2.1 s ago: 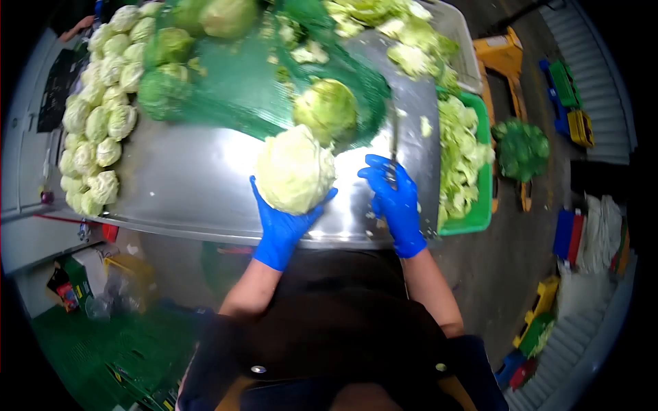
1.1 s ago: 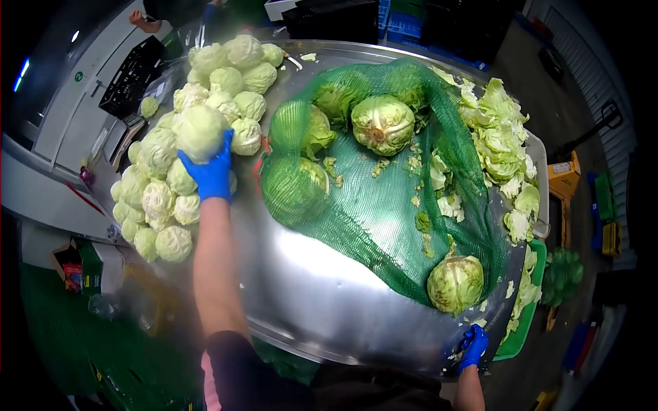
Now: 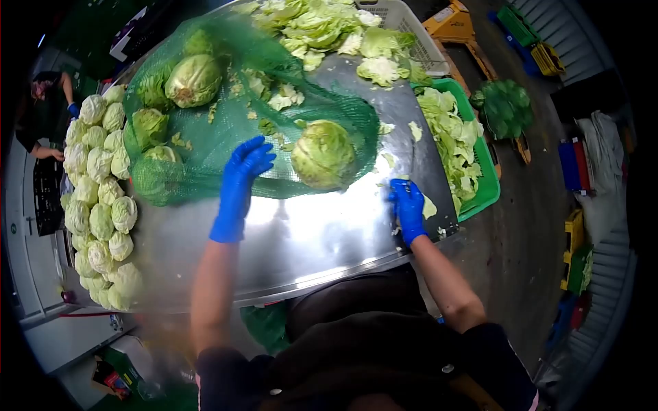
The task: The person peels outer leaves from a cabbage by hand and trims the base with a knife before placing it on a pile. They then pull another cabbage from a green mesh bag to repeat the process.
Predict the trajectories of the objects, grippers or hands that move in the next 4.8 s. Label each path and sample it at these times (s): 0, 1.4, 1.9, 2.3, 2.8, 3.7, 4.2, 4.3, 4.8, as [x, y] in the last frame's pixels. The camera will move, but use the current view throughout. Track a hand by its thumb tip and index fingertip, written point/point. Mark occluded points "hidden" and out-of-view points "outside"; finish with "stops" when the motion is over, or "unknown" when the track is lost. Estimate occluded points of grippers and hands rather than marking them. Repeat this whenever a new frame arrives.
cabbage with brown-marked leaves: [324, 154] [410, 179] [425, 182] [421, 183] [377, 212] [398, 213] [398, 201] [391, 194] [399, 184]
knife: [396, 185] [436, 198] [433, 193] [422, 200] hidden hidden [421, 176] [420, 183] [431, 181]
loose cabbage leaves: hidden hidden hidden hidden [414, 200] [416, 180] hidden hidden hidden
left hand: [255, 150]/[261, 139] [424, 201]/[400, 157] [441, 203]/[433, 160] [433, 212]/[422, 168] [384, 219]/[352, 201] [402, 225]/[381, 190] [408, 213]/[363, 178] [410, 216]/[372, 180] [418, 208]/[383, 167]
right hand: [396, 184]/[393, 184] [437, 208]/[438, 201] [436, 206]/[435, 205] [423, 209]/[419, 205] [421, 221]/[417, 203] [423, 182]/[421, 181] [422, 197]/[424, 183] [422, 201]/[425, 189] [429, 192]/[449, 155]

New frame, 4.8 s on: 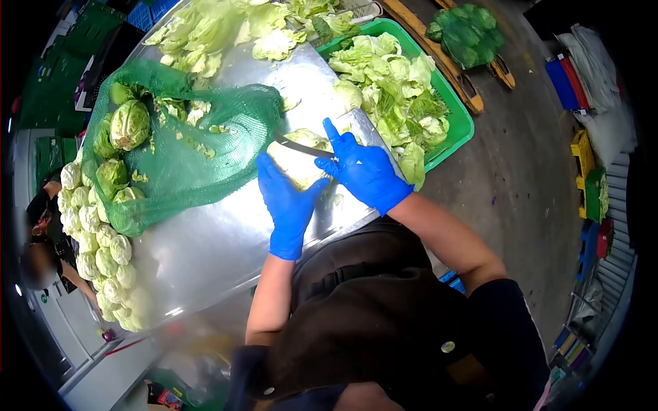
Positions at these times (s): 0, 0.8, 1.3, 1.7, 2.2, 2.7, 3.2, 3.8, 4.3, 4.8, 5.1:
cabbage with brown-marked leaves: [300, 160] [305, 182] [305, 174] [313, 174] [310, 177] [307, 178] [311, 186] [308, 179] [310, 167] [310, 171] [293, 190]
knife: [314, 152] [318, 159] [320, 163] [336, 137] [324, 155] [323, 146] [322, 137] [315, 159] [321, 173] [328, 140] [361, 131]
loose cabbage leaves: hidden [348, 143] [349, 124] [349, 124] [340, 134] [332, 143] [324, 153] [329, 138] [329, 138] [329, 138] [338, 154]
left hand: [323, 181]/[265, 153] [327, 208]/[271, 174] [335, 190]/[270, 162] [337, 191]/[279, 156] [331, 199]/[272, 161] [326, 203]/[271, 150] [330, 211]/[269, 173] [333, 203]/[272, 160] [333, 186]/[270, 156] [331, 189]/[270, 161] [305, 212]/[259, 173]
right hand: [317, 164]/[329, 115] [356, 131]/[360, 133] [320, 175]/[329, 141] [340, 146]/[349, 144] [328, 174]/[328, 155] [313, 175]/[315, 139] [320, 147]/[327, 146] [324, 179]/[323, 147] [330, 184]/[335, 140] [321, 158]/[335, 128] [363, 149]/[367, 138]

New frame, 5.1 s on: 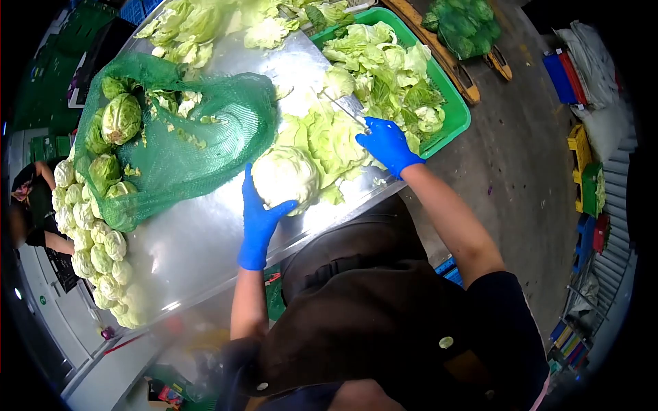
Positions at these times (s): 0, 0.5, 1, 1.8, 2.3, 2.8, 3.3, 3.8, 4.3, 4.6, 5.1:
cabbage with brown-marked leaves: [285, 180] [290, 173] [302, 153] [311, 128] [312, 136] [336, 154] [308, 160] [294, 164] [285, 158] [274, 175] [255, 185]
knife: [355, 118] [310, 134] [312, 130] [317, 123] [325, 135] [335, 137] [344, 139] [364, 137] [324, 117] [314, 144] [322, 142]
loose cabbage leaves: [331, 142] [340, 177] [340, 177] [340, 177] [340, 177] [337, 115] [351, 170] [351, 170] [351, 170] [336, 149] [346, 121]
left hand: [298, 202]/[250, 163] [303, 187]/[257, 168] [316, 167]/[257, 142] [333, 145]/[280, 121] [333, 157]/[282, 126] [352, 175]/[305, 135] [326, 184]/[274, 147] [303, 191]/[262, 151] [307, 163]/[253, 150] [279, 185]/[252, 169] [227, 198]/[236, 183]
right hand: [357, 137]/[361, 126] [306, 143]/[310, 139] [310, 138]/[309, 118] [331, 129]/[329, 108] [333, 146]/[340, 105] [334, 100]/[352, 107] [328, 148]/[347, 133] [358, 150]/[363, 137] [314, 140]/[308, 121] [308, 165]/[320, 127] [347, 118]/[353, 82]

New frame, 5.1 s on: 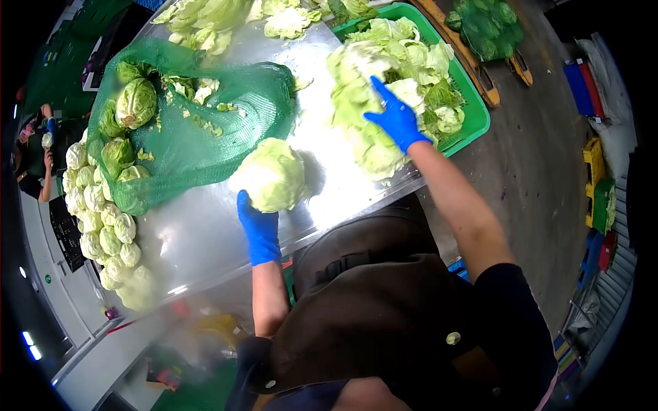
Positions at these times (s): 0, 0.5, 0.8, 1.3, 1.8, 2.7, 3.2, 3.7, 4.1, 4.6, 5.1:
cabbage with brown-marked leaves: [270, 176] [318, 164] [319, 156] [333, 160] [337, 172] [319, 161] [306, 160] [299, 166] [301, 172] [264, 185] [279, 187]
knife: [340, 137] [349, 136] [342, 142] [358, 123] [373, 107] [349, 165] [324, 138] [361, 106] [388, 94] [392, 68] [290, 133]
loose cabbage leaves: [367, 118] [397, 113] [397, 113] [397, 113] [395, 119] [402, 116] [402, 116] [402, 116] [380, 130] [390, 115] [390, 116]
left hand: [241, 188]/[251, 173] [328, 206]/[281, 160] [340, 172]/[284, 144] [354, 184]/[306, 150] [356, 198]/[304, 156] [341, 179]/[297, 143] [325, 179]/[281, 149] [306, 177]/[274, 152] [266, 182]/[289, 159] [264, 185]/[290, 155] [232, 212]/[255, 188]
right hand: [367, 114]/[375, 77] [337, 155]/[338, 134] [343, 160]/[351, 127] [341, 130]/[350, 118] [365, 121]/[383, 115] [362, 178]/[356, 150] [334, 165]/[324, 124] [357, 140]/[358, 135] [377, 102]/[383, 84] [376, 73]/[381, 60] [281, 152]/[285, 163]

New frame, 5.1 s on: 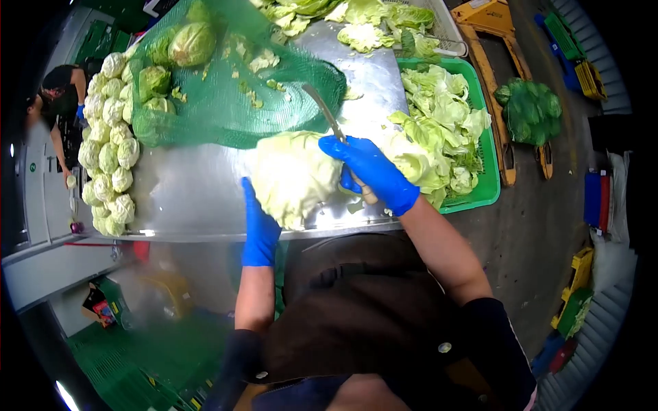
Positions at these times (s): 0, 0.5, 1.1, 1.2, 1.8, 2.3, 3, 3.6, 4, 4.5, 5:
cabbage with brown-marked leaves: [294, 177] [261, 198] [206, 192] [181, 189] [96, 185] [89, 153] [89, 153] [89, 153] [89, 153] [89, 153] hidden
large green cabbage: [192, 44] [192, 44] [192, 44] [192, 44] [192, 44] [192, 44] [192, 44] [193, 42] [204, 74] [266, 135] [332, 170]
knife: [336, 132] [387, 152] [348, 152] [353, 153] [355, 160] [359, 154] [358, 154] [358, 154] [356, 153] [348, 153] [385, 145]
left hand: [247, 179]/[275, 167] [225, 199]/[249, 175] [203, 191]/[194, 176] [181, 188]/[164, 176] [86, 201]/[89, 185] [71, 195]/[77, 190] [83, 140]/[89, 129] [208, 39]/[194, 22] [183, 76]/[170, 63] [215, 136]/[208, 115] [296, 205]/[280, 171]
right hand: [323, 143]/[320, 155] [383, 156]/[371, 157] [336, 160]/[335, 158] [344, 158]/[342, 157] [344, 159]/[344, 159] [350, 158]/[347, 160] [343, 157]/[342, 159] [343, 156]/[338, 160] [340, 159]/[339, 160] [332, 161]/[331, 158] [367, 153]/[366, 144]

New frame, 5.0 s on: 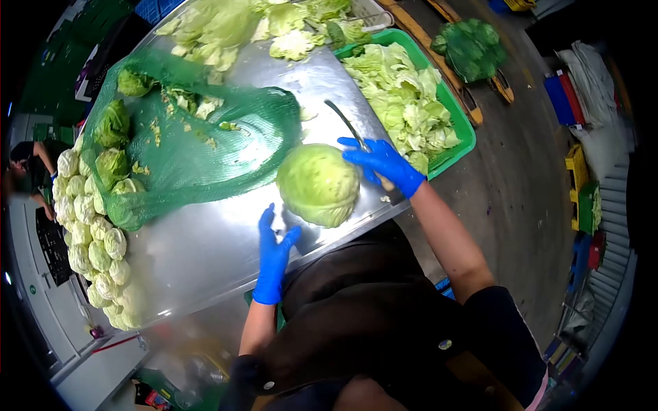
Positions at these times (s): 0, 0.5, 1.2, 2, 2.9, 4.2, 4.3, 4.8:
large green cabbage: [318, 184] [322, 191] [319, 183] [309, 180] [321, 175] [322, 168] [326, 167] [321, 153]
knife: [359, 140] [370, 172] [355, 175] [339, 164] [396, 114] [393, 115] [393, 115] [341, 140]
green outer cabbage leaves: hidden hidden hidden hidden [360, 124] [372, 142] [381, 148] [378, 161]
left hand: [298, 231]/[268, 205] [324, 196]/[271, 171] [329, 196]/[287, 153] [300, 181]/[273, 149] [318, 184]/[284, 152] [330, 174]/[293, 146] [332, 172]/[300, 138] [345, 166]/[280, 131]
right hand: [346, 155]/[340, 146] [378, 185]/[375, 171] [359, 186]/[361, 180] [348, 177]/[349, 176] [387, 133]/[388, 120] [388, 134]/[387, 130] [388, 119]/[393, 109] [341, 151]/[350, 115]

